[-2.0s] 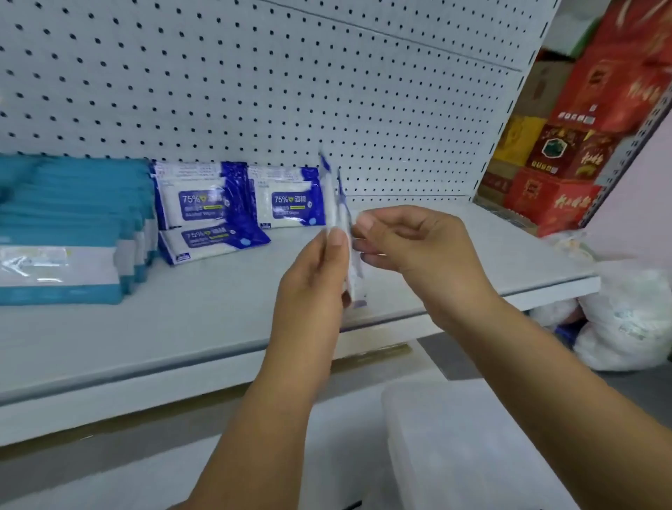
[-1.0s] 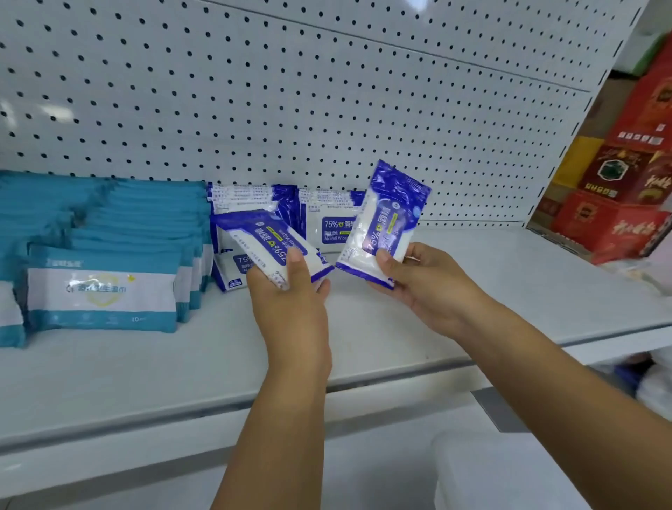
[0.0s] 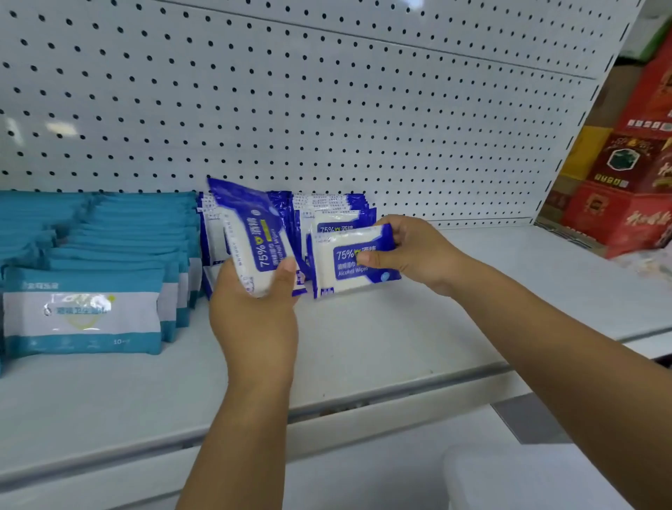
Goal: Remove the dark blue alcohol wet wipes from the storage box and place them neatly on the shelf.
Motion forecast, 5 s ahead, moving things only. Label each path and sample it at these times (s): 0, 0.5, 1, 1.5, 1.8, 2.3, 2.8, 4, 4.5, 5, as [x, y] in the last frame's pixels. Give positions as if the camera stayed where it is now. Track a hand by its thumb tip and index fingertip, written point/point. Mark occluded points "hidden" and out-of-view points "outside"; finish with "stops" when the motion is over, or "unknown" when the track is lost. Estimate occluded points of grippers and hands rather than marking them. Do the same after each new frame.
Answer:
dark blue and white alcohol wipes pack: [353, 259] [339, 235] [341, 235] [328, 239] stops
dark blue and white alcohol wipes pack: [255, 236] [244, 243] [234, 239] [127, 259] [90, 274] [80, 274] [89, 272] [199, 262] [243, 289] [251, 240]
dark blue and white alcohol wipes pack: [212, 278] [218, 277] [223, 277] [227, 277] [221, 276] [225, 244] [230, 244] hidden [215, 241] hidden
left hand: [288, 256]/[270, 244] [273, 256]/[256, 245] [265, 248]/[242, 238] [178, 262]/[163, 257] [149, 266]/[131, 267] [145, 266]/[120, 271] [151, 264]/[128, 269] [164, 260]/[203, 264] [223, 275]/[220, 263] [173, 284]/[126, 264]
right hand: [358, 261]/[362, 241] [336, 239]/[366, 212] [336, 234]/[363, 207] [245, 299]/[247, 262] [245, 295]/[243, 249] [228, 269]/[241, 220] [230, 264]/[235, 219] [235, 235]/[236, 242] [280, 264]/[280, 223] [263, 240]/[273, 223]

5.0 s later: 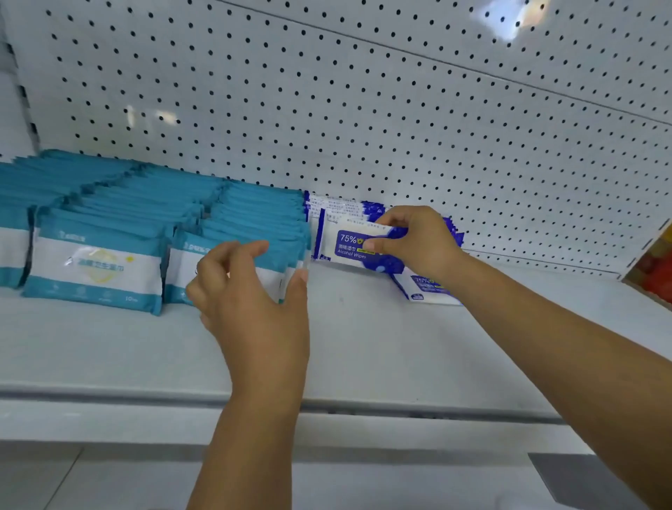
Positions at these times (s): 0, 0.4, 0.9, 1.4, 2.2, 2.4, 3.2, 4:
dark blue and white alcohol wipes pack: [430, 287] [433, 288] [436, 289] [431, 289] [424, 254] [418, 252] [414, 278] [414, 278]
left hand: [299, 269]/[266, 244] [305, 276]/[292, 253] [410, 309]/[391, 286] [425, 338]/[395, 305] [423, 337]/[396, 316] [425, 338]/[397, 314] [540, 394]/[508, 348] outside
right hand: [363, 244]/[374, 231] [346, 244]/[364, 215] [419, 277]/[424, 270] [450, 297]/[446, 271] [421, 268]/[446, 237] [416, 268]/[445, 229] [556, 357]/[562, 302] outside

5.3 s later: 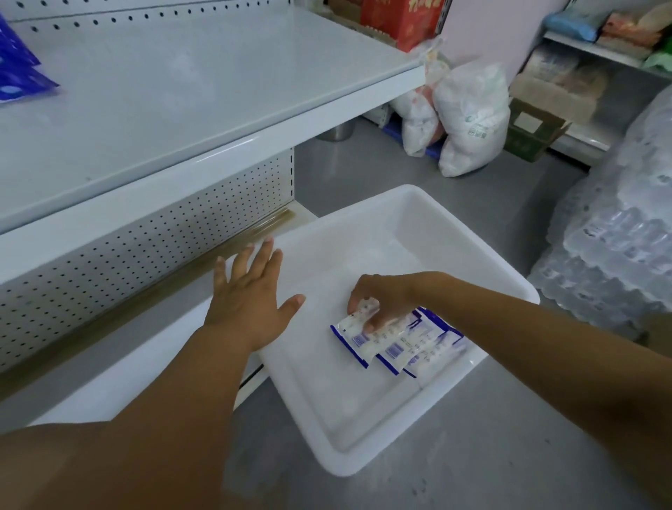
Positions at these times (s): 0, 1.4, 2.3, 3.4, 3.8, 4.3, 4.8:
dark blue and white alcohol wipes pack: [362, 330] [47, 79] hidden outside outside outside outside
dark blue and white alcohol wipes pack: [354, 343] [46, 91] outside hidden hidden hidden hidden
left hand: [301, 288]/[278, 242] [65, 89]/[100, 108] outside unknown
right hand: [366, 334]/[351, 319] [122, 68]/[134, 64] outside outside outside outside outside

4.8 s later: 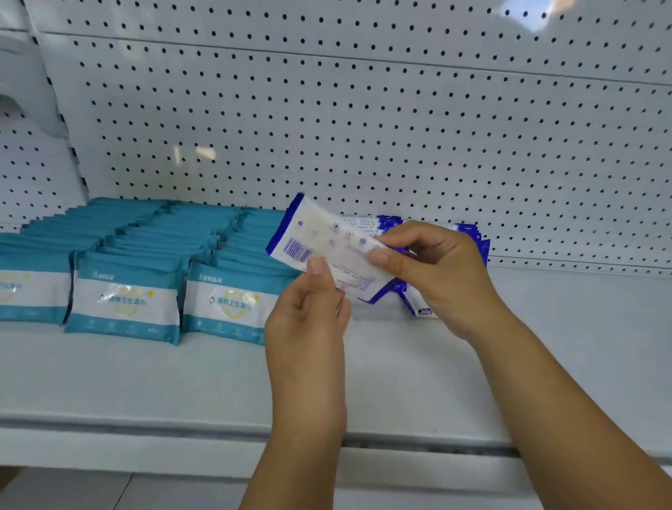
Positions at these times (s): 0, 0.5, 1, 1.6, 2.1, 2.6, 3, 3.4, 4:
dark blue and white alcohol wipes pack: [422, 303] [422, 303] [422, 303] [422, 303] [459, 301] [484, 325] [475, 314] [474, 317] [467, 285]
dark blue and white alcohol wipes pack: [334, 249] [330, 277] [356, 267] [465, 274] [496, 261] [521, 258] [496, 273] [512, 304] [463, 254]
left hand: [318, 257]/[338, 255] [324, 259]/[326, 242] [323, 271]/[315, 264] [415, 313]/[398, 293] [429, 296]/[394, 302] [439, 318]/[424, 328] [424, 308]/[408, 321] [425, 302]/[411, 316] [405, 314]/[390, 296]
right hand: [376, 257]/[378, 248] [374, 261]/[359, 247] [371, 272]/[373, 251] [473, 279]/[482, 273] [508, 260]/[523, 252] [538, 251]/[546, 249] [515, 268]/[513, 264] [488, 304]/[477, 287] [467, 286]/[474, 254]

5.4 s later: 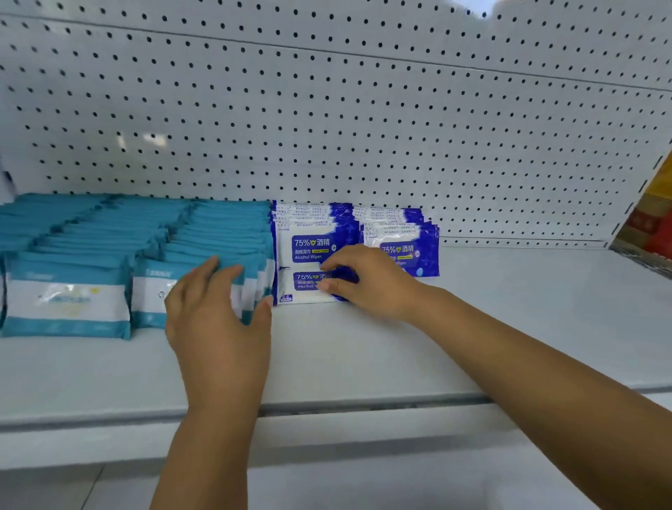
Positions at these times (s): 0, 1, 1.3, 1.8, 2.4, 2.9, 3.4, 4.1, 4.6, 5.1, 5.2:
dark blue and white alcohol wipes pack: [315, 284] [330, 271] [320, 251] [319, 251] [309, 244] stops
dark blue and white alcohol wipes pack: hidden hidden hidden hidden outside outside outside outside outside outside [652, 436]
dark blue and white alcohol wipes pack: hidden hidden hidden hidden outside outside outside outside outside [596, 406] [575, 382]
left hand: [263, 299]/[235, 271] [252, 305]/[239, 268] [251, 307]/[239, 269] [261, 300]/[248, 267] [491, 388]/[477, 332] outside outside outside outside [610, 420]/[606, 427] [596, 396]/[588, 404]
right hand: [320, 283]/[321, 268] [314, 291]/[316, 246] [301, 267]/[298, 234] [323, 270]/[322, 234] [545, 388]/[543, 334] outside outside outside outside outside [669, 417]/[664, 388]

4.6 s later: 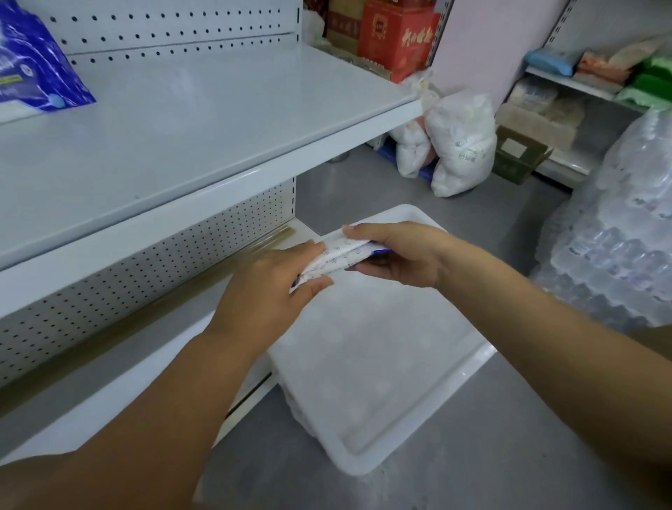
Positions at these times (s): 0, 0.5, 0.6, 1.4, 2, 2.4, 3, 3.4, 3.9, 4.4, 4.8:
dark blue and white alcohol wipes pack: [342, 260] [269, 177] [248, 162] outside [17, 76] outside outside outside outside outside outside
dark blue and white alcohol wipes pack: [334, 250] [226, 163] [197, 146] outside outside outside outside outside outside outside outside
left hand: [333, 276]/[323, 244] [235, 169]/[243, 179] [208, 149]/[216, 163] outside outside outside outside outside outside outside outside
right hand: [344, 233]/[344, 243] [294, 158]/[305, 150] [276, 146]/[290, 131] [9, 109]/[6, 18] [22, 95]/[51, 48] outside/[20, 8] [1, 106]/outside outside outside outside outside

